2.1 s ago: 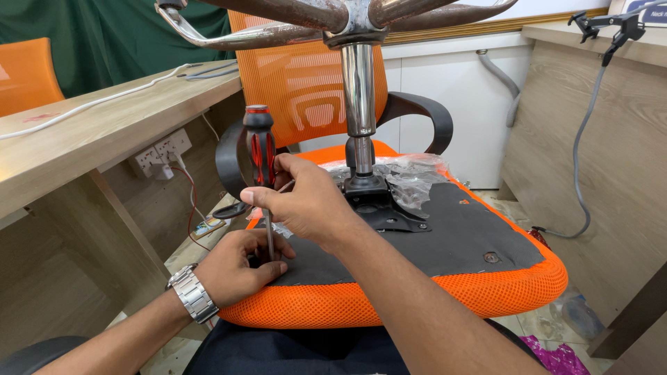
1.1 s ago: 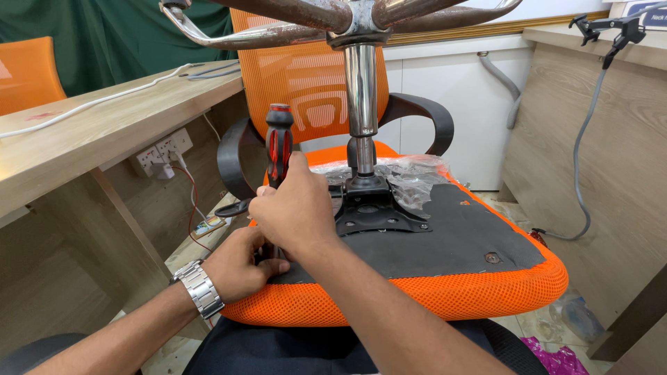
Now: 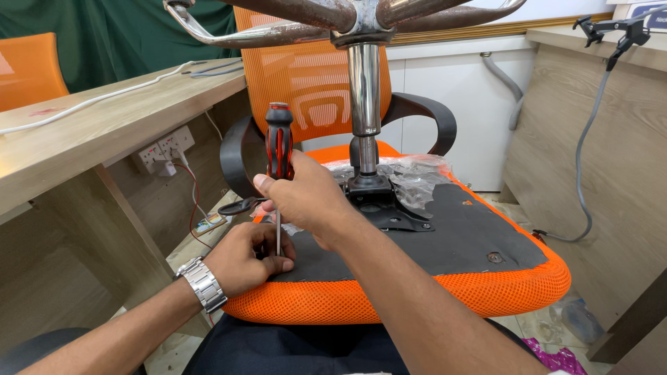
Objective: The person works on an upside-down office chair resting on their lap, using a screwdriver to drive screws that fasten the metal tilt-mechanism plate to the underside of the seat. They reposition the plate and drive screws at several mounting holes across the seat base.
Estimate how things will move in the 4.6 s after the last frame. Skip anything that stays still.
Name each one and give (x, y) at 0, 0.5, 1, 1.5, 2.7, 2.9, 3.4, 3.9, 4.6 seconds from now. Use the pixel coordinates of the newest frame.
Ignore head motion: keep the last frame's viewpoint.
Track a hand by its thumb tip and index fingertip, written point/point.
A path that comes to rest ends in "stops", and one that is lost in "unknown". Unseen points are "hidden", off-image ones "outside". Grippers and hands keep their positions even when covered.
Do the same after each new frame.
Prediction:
red and black screwdriver: (278, 175) (281, 175) (277, 178) (287, 180) (289, 179) (332, 169) (435, 179) (420, 188) hidden
left hand: (288, 266)/(285, 261) (288, 265)/(285, 263) (291, 258)/(288, 262) (287, 246)/(288, 262) (292, 251)/(287, 258) (297, 240)/(293, 248) (328, 212)/(330, 204) (342, 227)/(339, 214) (344, 229)/(341, 222)
right hand: (261, 179)/(267, 179) (256, 183)/(273, 187) (255, 151)/(262, 171) (271, 193)/(271, 181) (272, 189)/(274, 185) (314, 174)/(317, 180) (411, 180)/(423, 172) (402, 171)/(402, 176) (364, 225)/(376, 222)

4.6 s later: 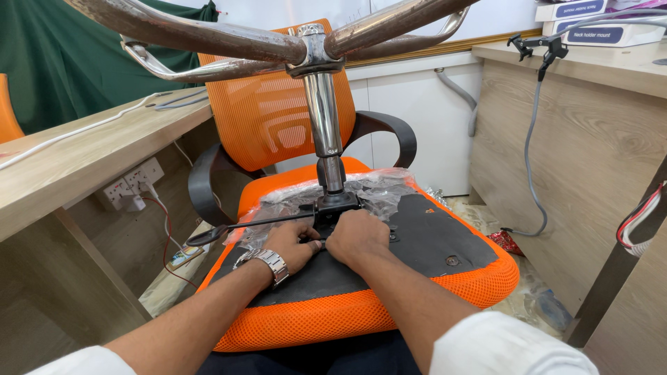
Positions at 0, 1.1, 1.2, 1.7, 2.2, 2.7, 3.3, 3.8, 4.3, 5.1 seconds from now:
red and black screwdriver: hidden (336, 223) (337, 223) (360, 225) (391, 221) (403, 225) (426, 209) (389, 193) (376, 194) (372, 197)
left hand: (319, 245)/(316, 239) (318, 247)/(315, 239) (318, 247)/(315, 239) (318, 246)/(313, 240) (322, 247)/(324, 241) (359, 230)/(344, 233) (352, 233)/(345, 233) (304, 214)/(312, 210) (324, 217)/(327, 215) (313, 202)/(315, 213)
right hand: (336, 239)/(349, 235) (335, 236)/(346, 232) (335, 235)/(348, 230) (362, 237)/(372, 233) (403, 221)/(406, 232) (404, 223)/(411, 235) (428, 203)/(432, 218) (390, 197)/(388, 213) (371, 196)/(372, 202) (369, 200)/(373, 204)

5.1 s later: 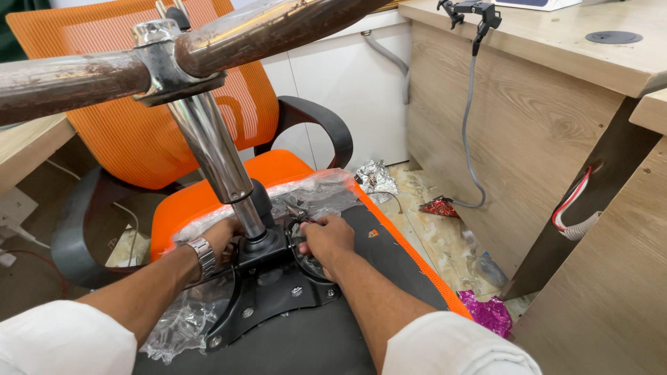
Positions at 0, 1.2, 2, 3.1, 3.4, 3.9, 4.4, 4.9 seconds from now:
red and black screwdriver: (306, 220) (310, 213) (232, 247) (145, 301) (116, 309) (102, 314) (79, 321) (63, 345)
left hand: (244, 224)/(249, 236) (224, 265)/(232, 252) (206, 305)/(212, 292) (144, 360)/(164, 338) outside/(156, 365) outside/(157, 358) outside/(153, 373) outside
right hand: (303, 226)/(309, 227) (299, 221)/(314, 202) (209, 267)/(228, 252) (121, 309)/(129, 319) (96, 338)/(112, 325) (66, 342)/(100, 316) (26, 340)/(65, 316) outside/(23, 329)

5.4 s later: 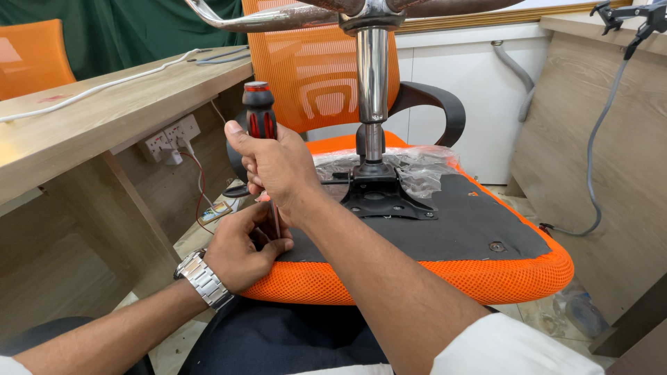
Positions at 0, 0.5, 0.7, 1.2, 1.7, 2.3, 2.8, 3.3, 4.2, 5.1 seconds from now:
red and black screwdriver: (267, 162) (267, 162) (267, 159) (269, 161) (266, 160) (260, 166) (273, 163) (272, 163) (281, 160) (281, 160)
left hand: (289, 244)/(282, 229) (278, 240)/(286, 234) (277, 237)/(284, 232) (279, 240)/(284, 234) (280, 238)/(283, 229) (281, 233)/(289, 225) (281, 228)/(288, 219) (276, 224)/(284, 213) (278, 236)/(282, 225) (277, 235)/(286, 215)
right hand: (228, 124)/(248, 146) (229, 109)/(261, 156) (233, 127)/(253, 142) (230, 112)/(257, 139) (246, 180)/(254, 163) (251, 177)/(252, 159) (255, 170)/(264, 174) (248, 172)/(263, 174) (260, 169)/(275, 174) (264, 169)/(271, 166)

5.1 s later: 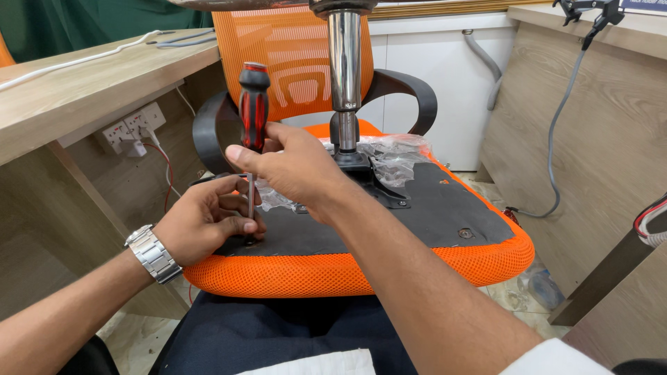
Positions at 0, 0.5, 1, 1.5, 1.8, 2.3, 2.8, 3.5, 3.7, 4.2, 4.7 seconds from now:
right hand: (233, 154)/(242, 152) (224, 157)/(238, 155) (222, 156)/(233, 155) (227, 161)/(244, 158) (229, 148)/(237, 139) (226, 151)/(229, 140) (234, 159)/(248, 165) (227, 148)/(227, 142) (229, 152)/(243, 155) (226, 144)/(235, 155) (225, 151)/(235, 166)

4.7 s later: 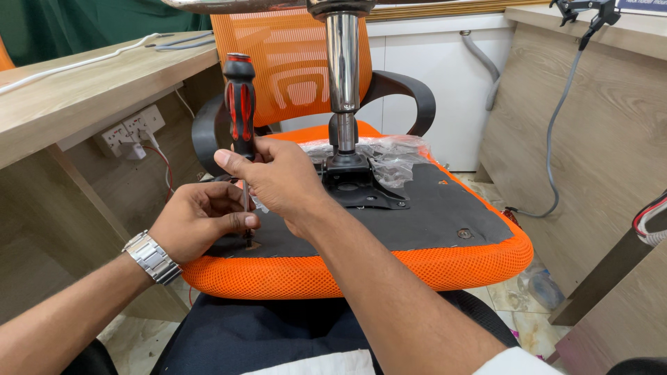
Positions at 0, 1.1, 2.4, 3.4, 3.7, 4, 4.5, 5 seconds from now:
left hand: (250, 220)/(256, 206) (249, 214)/(262, 206) (252, 215)/(259, 208) (251, 226)/(260, 222) (253, 227)/(260, 217) (250, 231)/(263, 216) (251, 242)/(261, 222) (254, 243)/(259, 238)
right hand: (221, 155)/(232, 170) (266, 135)/(243, 152) (254, 143)/(240, 138) (251, 140)/(237, 145) (229, 138)/(241, 135) (231, 145)/(228, 127) (236, 146)/(244, 144) (226, 151)/(230, 134)

